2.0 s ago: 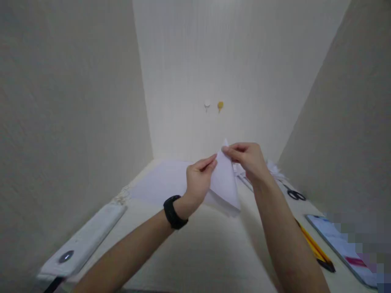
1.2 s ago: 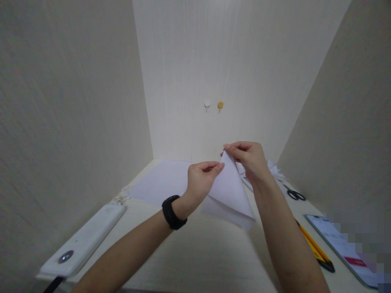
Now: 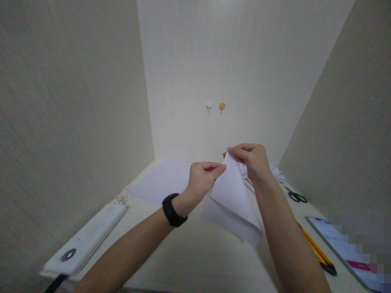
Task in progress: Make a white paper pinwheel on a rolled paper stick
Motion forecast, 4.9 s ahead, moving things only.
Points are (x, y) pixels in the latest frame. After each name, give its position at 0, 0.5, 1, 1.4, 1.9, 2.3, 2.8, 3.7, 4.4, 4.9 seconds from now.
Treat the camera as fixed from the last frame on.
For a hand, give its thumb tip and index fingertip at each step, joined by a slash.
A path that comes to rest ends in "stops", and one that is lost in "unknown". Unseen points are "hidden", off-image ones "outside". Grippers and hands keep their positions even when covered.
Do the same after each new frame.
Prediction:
white paper sheet: (232, 200) (229, 197) (226, 189) (225, 182) (223, 190) (219, 187) (219, 191) (218, 179) (210, 180) (210, 180)
left hand: (228, 167)/(226, 170) (224, 164)/(222, 165) (221, 160)/(219, 162) (221, 159)/(219, 161) (218, 151)/(215, 157) (212, 147)/(210, 156) (214, 146)/(213, 153) (214, 145)/(213, 152) stops
right hand: (227, 148)/(228, 153) (225, 151)/(227, 155) (222, 152)/(225, 158) (222, 152)/(225, 158) (216, 161)/(220, 168) (217, 164)/(220, 170) (216, 166)/(220, 171) (219, 162)/(220, 164) (216, 166)/(217, 169) (218, 168)/(221, 170)

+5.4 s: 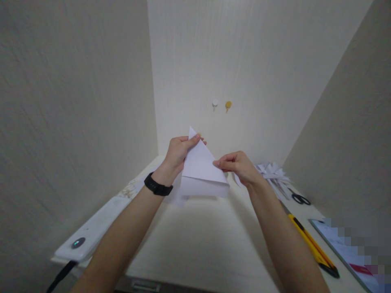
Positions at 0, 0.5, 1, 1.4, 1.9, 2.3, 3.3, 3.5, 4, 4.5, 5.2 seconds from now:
white paper sheet: (201, 169) (198, 167) (197, 166) (195, 164) (203, 165) (231, 194) (234, 250) (250, 263) (243, 270) (243, 275) (235, 279)
left hand: (204, 134)/(203, 141) (201, 130)/(200, 137) (198, 129)/(197, 136) (193, 127)/(191, 132) (199, 130)/(197, 137) (191, 142)/(191, 145) (213, 228)/(211, 230) (202, 239)/(200, 238) (212, 243)/(212, 238) (214, 239)/(216, 240) (210, 243)/(210, 244)
right hand: (214, 164)/(216, 167) (216, 166)/(217, 167) (220, 169)/(219, 169) (223, 170)/(221, 170) (225, 155)/(220, 155) (228, 173)/(228, 177) (227, 222)/(225, 225) (238, 229)/(238, 231) (235, 237)/(233, 238) (235, 244)/(231, 247) (225, 245)/(225, 249)

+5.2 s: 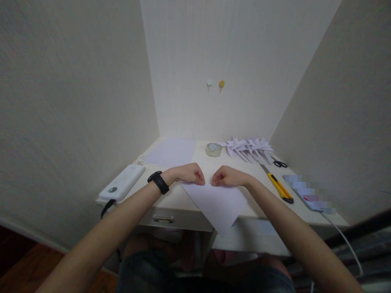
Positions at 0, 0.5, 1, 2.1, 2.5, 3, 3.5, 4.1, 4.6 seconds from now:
white paper sheet: (219, 203) (229, 202) (224, 202) (215, 149) (221, 149) (219, 162) (219, 166) stops
left hand: (203, 185)/(203, 187) (186, 187)/(187, 189) (213, 187)/(212, 188) (210, 162)/(208, 161) (213, 160)/(210, 162) (204, 157)/(203, 158) (207, 161)/(206, 161) (208, 163)/(207, 163) (203, 162)/(206, 159)
right hand: (213, 185)/(214, 190) (225, 185)/(226, 188) (221, 184)/(219, 188) (219, 155)/(221, 154) (225, 150)/(227, 151) (221, 161)/(221, 160) (221, 165)/(220, 161) stops

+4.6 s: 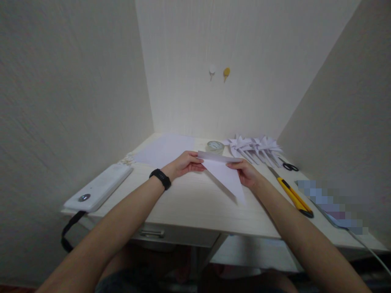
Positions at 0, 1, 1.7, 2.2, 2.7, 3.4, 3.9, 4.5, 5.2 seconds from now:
white paper sheet: (224, 171) (207, 161) (217, 158) (216, 162) (218, 163) (215, 179) (214, 181) (211, 178) (210, 176)
left hand: (203, 163)/(207, 159) (209, 152)/(203, 154) (210, 158)/(215, 159) (212, 161)/(214, 162) (218, 163)/(215, 165) (226, 169)/(223, 168) (224, 169)/(219, 169) (220, 166)/(215, 166) (218, 163)/(210, 166)
right hand: (227, 168)/(223, 161) (218, 171)/(211, 158) (224, 162)/(223, 153) (224, 161)/(224, 155) (228, 156)/(227, 155) (226, 154)/(227, 162) (223, 158)/(224, 165) (218, 162)/(222, 169) (216, 164)/(219, 170)

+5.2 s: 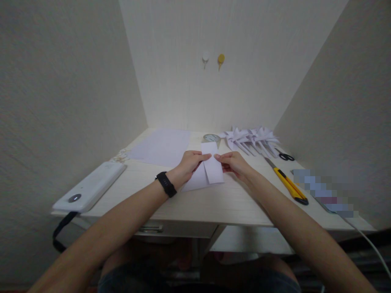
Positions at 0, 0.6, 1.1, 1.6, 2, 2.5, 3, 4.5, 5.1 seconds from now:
white paper sheet: (206, 170) (202, 170) (202, 171) (199, 168) (200, 168) (200, 167) (198, 166) (215, 173) (216, 182)
left hand: (214, 157)/(206, 159) (209, 157)/(201, 157) (208, 158)/(200, 157) (205, 155)/(201, 154) (207, 156)/(205, 155) (206, 156)/(206, 153) (204, 154)/(203, 153) (203, 149)/(203, 150) (212, 167)/(209, 170)
right hand: (212, 157)/(215, 163) (209, 162)/(211, 168) (209, 167)/(213, 171) (209, 166)/(209, 171) (209, 167)/(210, 170) (210, 168)/(211, 172) (209, 171)/(212, 173) (217, 164)/(220, 166) (216, 165)/(216, 166)

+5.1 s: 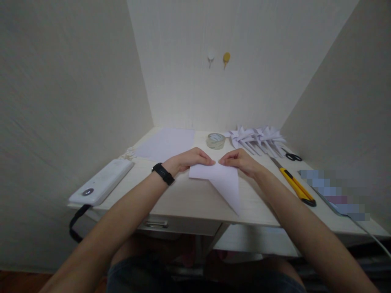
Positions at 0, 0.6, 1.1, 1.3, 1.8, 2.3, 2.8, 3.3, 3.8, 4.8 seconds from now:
white paper sheet: (221, 180) (225, 186) (220, 181) (219, 178) (222, 177) (239, 170) (231, 171) (225, 184) (226, 187) (222, 180)
left hand: (216, 165)/(213, 168) (218, 172)/(217, 173) (213, 168)/(212, 169) (211, 166)/(209, 168) (215, 166)/(216, 167) (211, 164)/(211, 166) (208, 150)/(208, 159) (214, 172)/(212, 173) (215, 173)/(213, 174) (209, 168)/(208, 169)
right hand: (220, 164)/(220, 164) (222, 171)/(221, 172) (229, 168)/(229, 169) (235, 164)/(234, 165) (219, 163)/(222, 166) (232, 158)/(237, 160) (225, 157)/(232, 161) (220, 171)/(221, 173) (221, 173)/(221, 175) (221, 168)/(224, 170)

